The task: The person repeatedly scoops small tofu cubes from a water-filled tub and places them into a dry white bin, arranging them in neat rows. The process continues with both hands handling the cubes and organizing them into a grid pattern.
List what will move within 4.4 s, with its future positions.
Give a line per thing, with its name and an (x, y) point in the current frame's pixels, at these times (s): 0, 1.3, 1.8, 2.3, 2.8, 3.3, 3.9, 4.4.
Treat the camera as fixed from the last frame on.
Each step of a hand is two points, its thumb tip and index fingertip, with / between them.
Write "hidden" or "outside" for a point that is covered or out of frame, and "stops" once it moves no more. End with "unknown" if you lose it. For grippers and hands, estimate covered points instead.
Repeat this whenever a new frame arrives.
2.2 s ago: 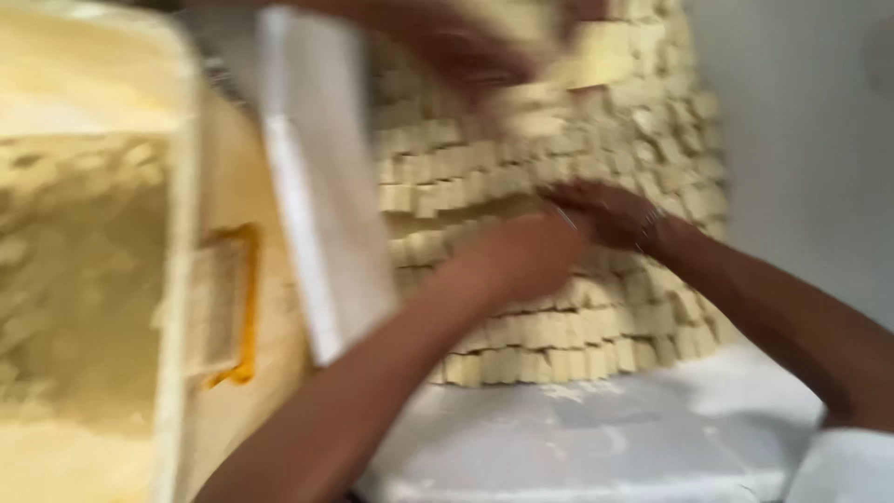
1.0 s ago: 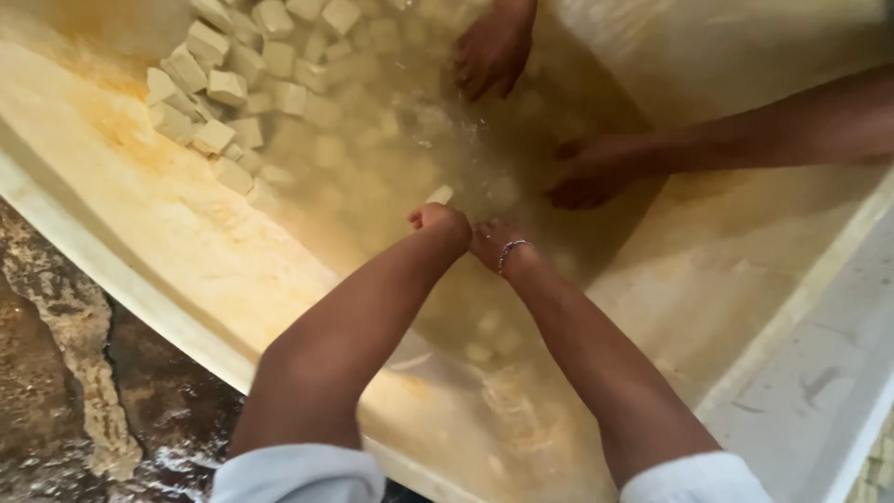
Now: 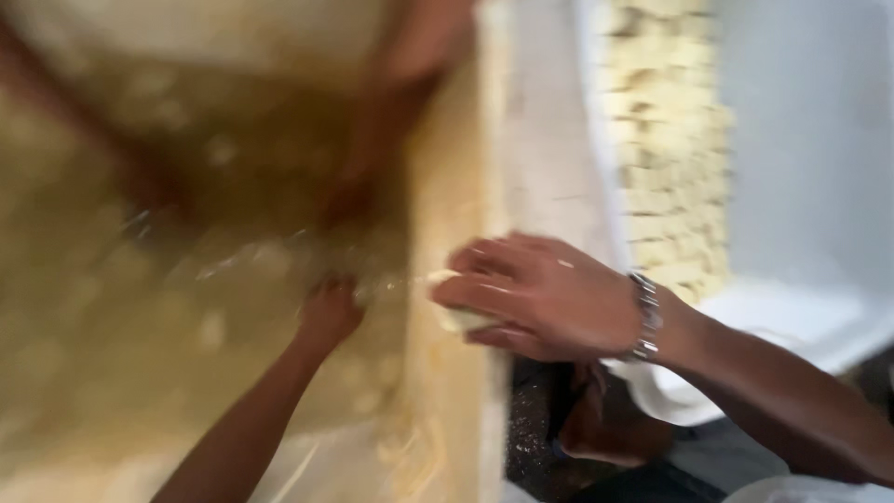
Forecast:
handful of pale tofu cubes: (461, 305) hidden (705, 24) (690, 93) (656, 135) (667, 123) (647, 113) (636, 51)
left hand: (361, 306)/(353, 277) (844, 145)/(729, 120) (706, 98)/(685, 83) (653, 120)/(631, 122) (623, 133)/(618, 134) (628, 122)/(622, 125) (631, 72)/(628, 76) (627, 120)/(622, 118)
right hand: (482, 346)/(445, 291) (691, 0)/outside (708, 47)/(701, 13) (689, 109)/(682, 80) (657, 159)/(656, 126) (663, 152)/(678, 110) (657, 128)/(647, 86) (642, 75)/(632, 43)

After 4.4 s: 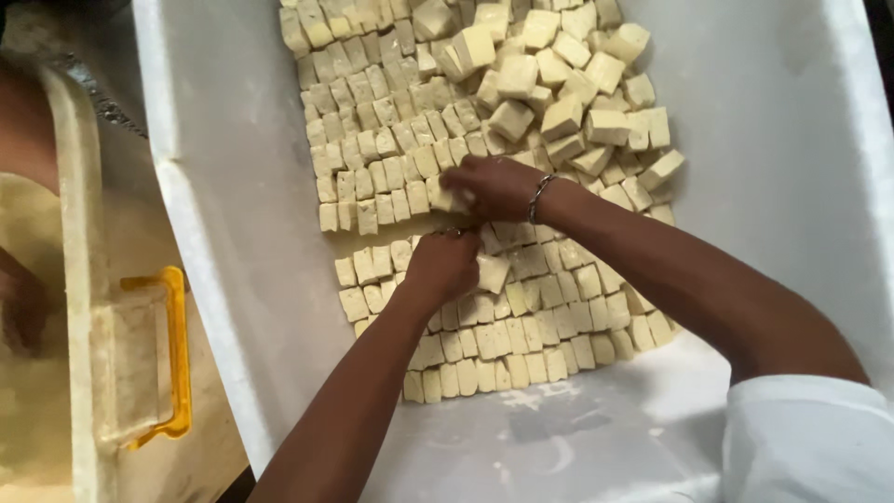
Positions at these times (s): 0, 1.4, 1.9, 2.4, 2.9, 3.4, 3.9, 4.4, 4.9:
small stack of pale tofu cubes: hidden hidden hidden hidden hidden hidden hidden (602, 258) (556, 271)
left hand: (469, 255)/(476, 248) (430, 234)/(432, 225) (424, 259)/(426, 249) (430, 245)/(425, 221) (483, 237)/(483, 236) (537, 196)/(540, 183) (566, 204)/(573, 190) (592, 236)/(598, 250) (540, 229)/(567, 268)
right hand: (459, 218)/(446, 188) (490, 262)/(489, 237) (432, 226)/(432, 222) (536, 208)/(535, 187) (602, 239)/(605, 180) (628, 249)/(651, 212) (648, 226)/(663, 198) (609, 287)/(633, 265) (552, 294)/(560, 263)

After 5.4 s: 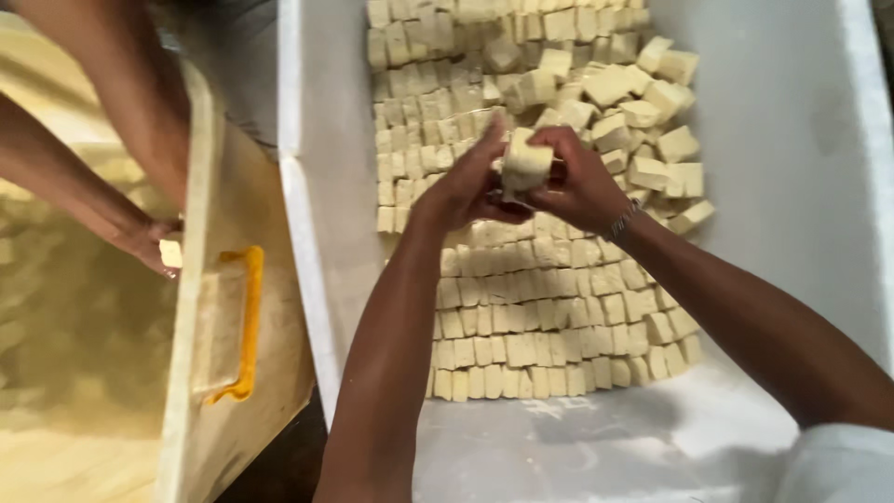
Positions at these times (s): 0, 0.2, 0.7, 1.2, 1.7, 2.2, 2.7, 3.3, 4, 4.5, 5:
small stack of pale tofu cubes: (525, 161) (500, 163) hidden hidden hidden hidden hidden hidden hidden hidden hidden
small stack of pale tofu cubes: hidden hidden hidden hidden hidden hidden hidden hidden (551, 184) (543, 189) (522, 187)
left hand: (491, 121)/(519, 154) (468, 221)/(448, 212) (455, 271)/(457, 239) (449, 263)/(453, 245) (415, 193)/(413, 203) (442, 219)/(423, 190) (476, 182)/(476, 173) (519, 213)/(516, 198) (543, 179)/(542, 155) (503, 179)/(526, 183) (489, 230)/(473, 217)
right hand: (524, 195)/(532, 146) (498, 187)/(501, 144) (449, 230)/(432, 217) (457, 231)/(423, 213) (452, 236)/(431, 220) (475, 275)/(458, 253) (575, 196)/(576, 186) (573, 193)/(560, 174) (555, 206)/(573, 180) (533, 195)/(551, 169) (511, 201)/(529, 164)

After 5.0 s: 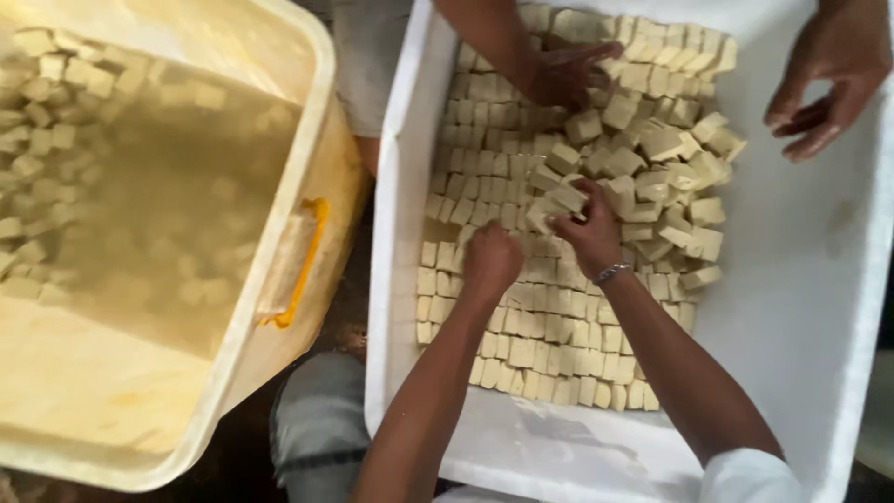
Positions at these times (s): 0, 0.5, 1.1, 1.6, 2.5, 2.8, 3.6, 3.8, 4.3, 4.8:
small stack of pale tofu cubes: hidden hidden hidden hidden hidden hidden (606, 261) (652, 282) (665, 375) (653, 367)
left hand: (515, 241)/(498, 225) (459, 258)/(444, 257) (470, 268)/(456, 254) (489, 263)/(462, 248) (543, 160)/(508, 147) (569, 160)/(546, 131) (568, 196)/(596, 222) (592, 192)/(634, 213) (624, 362)/(624, 352) (623, 361)/(624, 342)
right hand: (547, 218)/(569, 183) (433, 242)/(419, 218) (441, 242)/(436, 235) (433, 245)/(423, 239) (678, 149)/(685, 128) (654, 165)/(651, 137) (595, 256)/(602, 223) (611, 277)/(627, 218) (669, 382)/(633, 368) (658, 294)/(652, 288)

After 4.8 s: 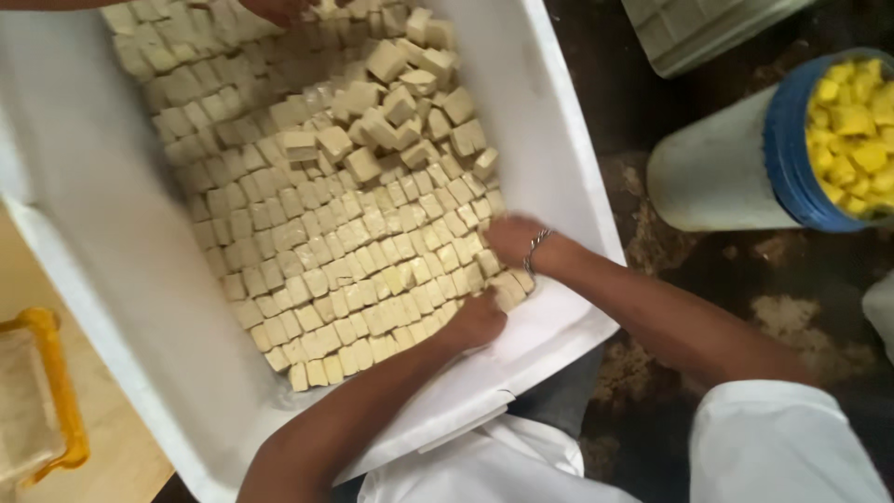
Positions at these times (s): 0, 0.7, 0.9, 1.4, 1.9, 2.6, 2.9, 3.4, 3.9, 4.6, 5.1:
handful of pale tofu cubes: hidden hidden hidden hidden hidden (470, 328) (481, 334) (483, 343) (469, 345) hidden hidden
pale tofu cube: hidden hidden hidden hidden hidden hidden hidden hidden hidden (371, 191) (367, 229)
left hand: (499, 309)/(496, 292) (418, 228)/(409, 211) (389, 219)/(371, 198) (388, 219)/(363, 204) (392, 209)/(366, 192) (468, 341)/(461, 335) (475, 354)/(472, 339) (473, 352)/(466, 332) (468, 353)/(465, 335) (393, 187)/(361, 189) (369, 224)/(361, 201)
right hand: (499, 239)/(495, 235) (466, 181)/(476, 158) (464, 186)/(449, 170) (457, 195)/(452, 186) (462, 171)/(447, 168) (491, 334)/(468, 338) (500, 340)/(476, 349) (496, 330)/(473, 328) (489, 352)/(485, 336) (404, 209)/(407, 186) (413, 192)/(419, 163)

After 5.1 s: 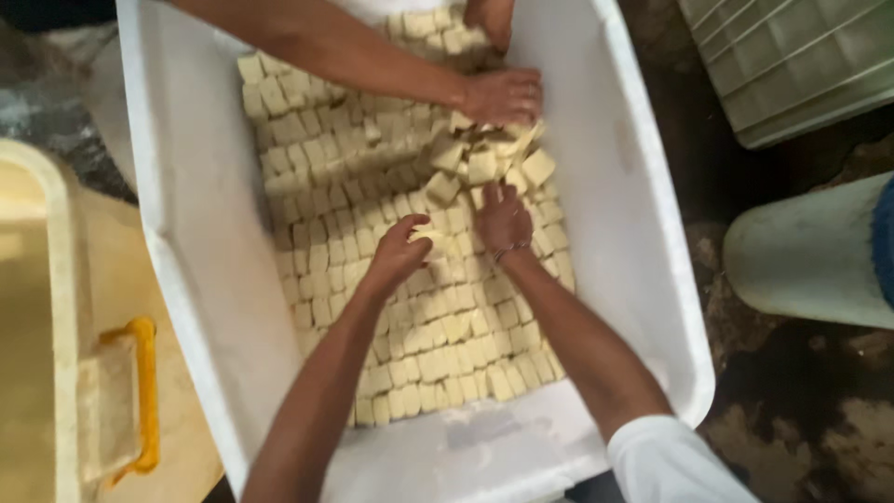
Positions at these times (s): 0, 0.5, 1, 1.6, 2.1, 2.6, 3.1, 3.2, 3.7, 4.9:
pale tofu cube: (426, 239) (438, 322) (478, 357) hidden hidden hidden hidden hidden hidden hidden
pair of pale tofu cubes: hidden hidden hidden (416, 354) (420, 349) (424, 344) (437, 335) (435, 321) stops
left hand: (430, 235)/(425, 210) (441, 322)/(440, 305) (483, 375)/(468, 348) (508, 385)/(476, 346) (404, 347)/(402, 348) (395, 350)/(401, 331) (400, 355)/(401, 327) (399, 348)/(399, 317) (395, 287)/(395, 274) (425, 181)/(423, 166)
right hand: (477, 210)/(489, 181) (491, 199)/(470, 178) (498, 163)/(504, 161) (435, 336)/(405, 320) (407, 357)/(396, 351) (454, 344)/(449, 318) (451, 335)/(421, 317) (447, 287)/(433, 279) (486, 147)/(495, 111) (456, 185)/(468, 165)

